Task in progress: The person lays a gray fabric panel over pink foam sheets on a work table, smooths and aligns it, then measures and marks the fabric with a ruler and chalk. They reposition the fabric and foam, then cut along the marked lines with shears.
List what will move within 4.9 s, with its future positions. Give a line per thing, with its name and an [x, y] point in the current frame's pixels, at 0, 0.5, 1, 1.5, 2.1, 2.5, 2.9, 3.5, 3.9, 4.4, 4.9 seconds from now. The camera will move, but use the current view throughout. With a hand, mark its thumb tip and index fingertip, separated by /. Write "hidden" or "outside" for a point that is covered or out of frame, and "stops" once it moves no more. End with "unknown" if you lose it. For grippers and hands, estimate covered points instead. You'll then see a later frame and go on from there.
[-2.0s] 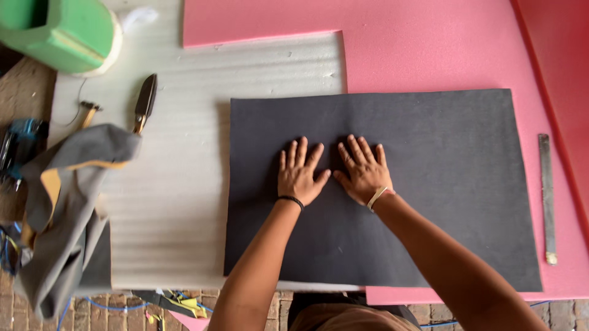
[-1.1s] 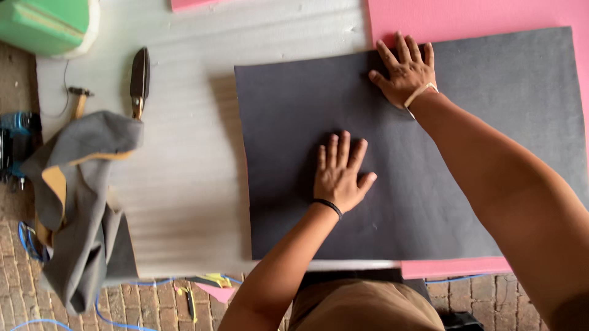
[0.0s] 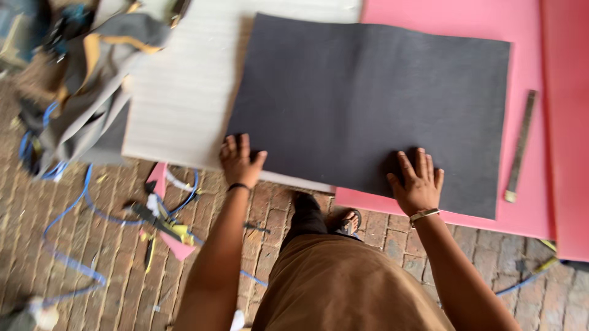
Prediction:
dark gray fabric panel with tan backing: [373, 110] [359, 121] [459, 122] [416, 112] [347, 107] [336, 115] [339, 99] stops
small rectangular pink foam panel: hidden hidden [434, 214] [468, 204] [493, 119] stops
large pink foam sheet: [543, 101] [543, 101] [543, 101] [543, 101] [543, 101] [543, 101] outside outside outside outside outside
left hand: [266, 152]/[246, 132] [313, 149]/[306, 124] [365, 153]/[367, 125] [389, 173]/[384, 143] [306, 110]/[301, 108] [274, 120]/[258, 107] [379, 134]/[381, 108] [447, 182]/[451, 153] [442, 175]/[444, 151] [441, 182]/[442, 156] [444, 192]/[443, 163]
right hand: [391, 176]/[403, 152] [470, 187]/[504, 189] outside [551, 175]/[556, 171] [427, 141]/[425, 134] [444, 188]/[452, 173] outside outside outside outside outside

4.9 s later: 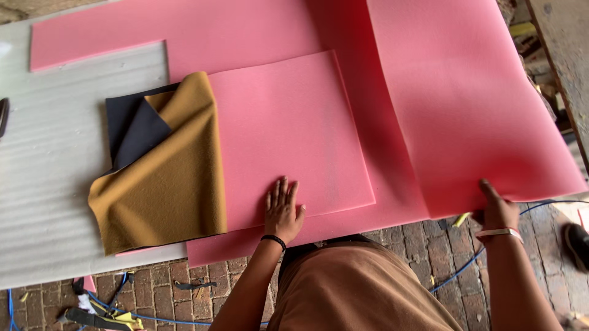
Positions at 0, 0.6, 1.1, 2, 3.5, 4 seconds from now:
large pink foam sheet: [405, 110] [404, 97] [404, 97] [404, 97] [436, 66] [398, 82]
left hand: [303, 205]/[293, 180] [299, 203]/[289, 178] [304, 200]/[287, 177] [307, 172]/[300, 146] [364, 137]/[369, 130] [378, 159]/[352, 132]
right hand: [483, 181]/[481, 192] [383, 181]/[385, 162] [398, 188]/[398, 168] [383, 223]/[391, 206] [449, 179]/[454, 163] [511, 133]/[512, 124]

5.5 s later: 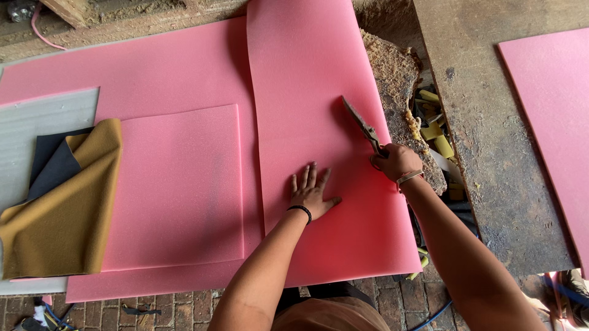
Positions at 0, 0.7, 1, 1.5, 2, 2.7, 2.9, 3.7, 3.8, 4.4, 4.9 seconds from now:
metal spray gun with blue hose: hidden [567, 188] [522, 184] [479, 193] [263, 190] [131, 168] [122, 145] [239, 93] [240, 103] [209, 202] [202, 158]
left hand: [340, 200]/[327, 166] [332, 209]/[321, 174] [326, 210]/[319, 178] [351, 231]/[340, 195] [274, 198]/[254, 157] [144, 252]/[151, 245] [141, 256]/[148, 248] [144, 270]/[151, 261] [126, 289]/[128, 283] outside [148, 317]/[145, 316]
right hand: [371, 159]/[380, 156] [527, 269]/[546, 276] [513, 226]/[573, 215] [467, 219]/[476, 218] [290, 247]/[284, 219] [159, 204]/[161, 191] [145, 187]/[148, 166] [238, 140]/[243, 134] [243, 148]/[248, 144] [190, 204]/[187, 195] [217, 194]/[214, 183]

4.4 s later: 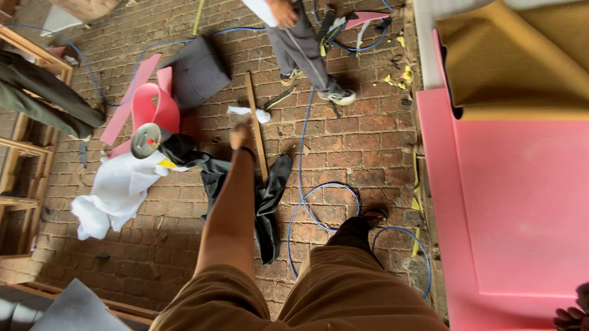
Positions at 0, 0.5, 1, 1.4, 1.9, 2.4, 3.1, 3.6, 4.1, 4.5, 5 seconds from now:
dark gray fabric panel with tan backing: [515, 63] [515, 63] [515, 63] [515, 63] [515, 63] [515, 63] [515, 63] [515, 63] [515, 63] [515, 63] [515, 111]
metal spray gun with blue hose: [575, 313] outside outside outside outside outside outside outside outside hidden hidden
left hand: [248, 113]/[241, 123] [375, 177]/[371, 168] [392, 182]/[395, 176] [402, 198]/[404, 194] [430, 205]/[433, 207] [446, 234]/[449, 236] [455, 306]/[457, 306] [456, 293]/[457, 291] [475, 243]/[476, 243] [488, 101]/[492, 90] [478, 52]/[465, 45]
right hand: [559, 272]/[569, 263] outside outside outside outside outside outside outside outside outside [523, 177]/[549, 161]

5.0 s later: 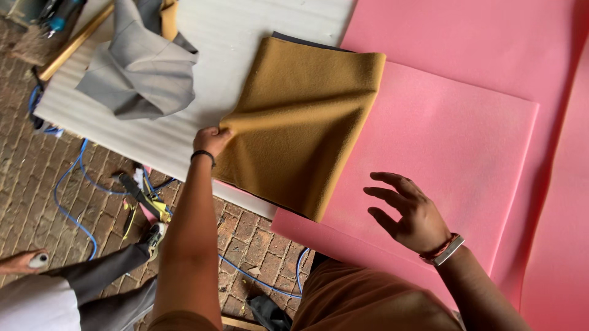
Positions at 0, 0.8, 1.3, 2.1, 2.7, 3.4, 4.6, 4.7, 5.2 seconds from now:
dark gray fabric panel with tan backing: [299, 124] [356, 175] [341, 179] [372, 175] [379, 164] [379, 164] [379, 164] [379, 164] [388, 193]
left hand: [234, 129]/[221, 132] [368, 222]/[371, 208] [420, 244]/[418, 231] [379, 192]/[380, 171] [462, 126]/[473, 112] [456, 129]/[472, 108] [379, 150]/[383, 120] [384, 131]/[382, 101] [363, 255]/[373, 224]
right hand: [372, 211]/[367, 189] [467, 275]/[474, 250] [488, 281]/[497, 278] [411, 225]/[435, 203] [399, 170]/[420, 144] [451, 173]/[494, 165] [449, 255]/[491, 251] [448, 255]/[490, 251] [474, 261]/[474, 252]

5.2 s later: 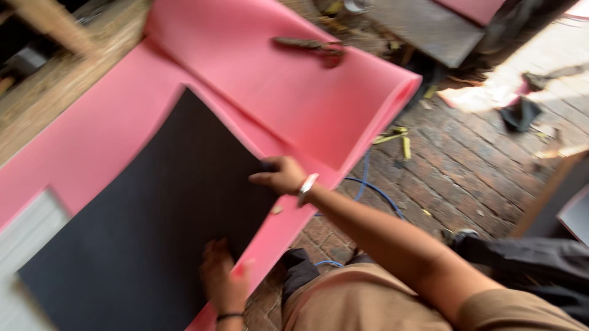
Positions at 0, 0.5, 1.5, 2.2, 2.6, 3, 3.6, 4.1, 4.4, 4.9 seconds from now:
dark gray fabric panel with tan backing: [156, 230] [402, 138] [310, 166] outside outside [562, 199] outside hidden hidden hidden
small rectangular pink foam panel: hidden hidden [411, 166] [493, 180] [519, 148] [537, 175] outside hidden hidden hidden
metal ruler: hidden hidden hidden [243, 195] [243, 195] [243, 195] [243, 195] [243, 195] [243, 195] [247, 175]
right hand: [253, 179]/[258, 172] [522, 146]/[493, 131] [390, 198]/[394, 186] [468, 257]/[473, 234] [548, 246]/outside [510, 220]/[538, 211] outside [398, 121]/[403, 108] [308, 146]/[305, 137] [263, 193]/[269, 174]

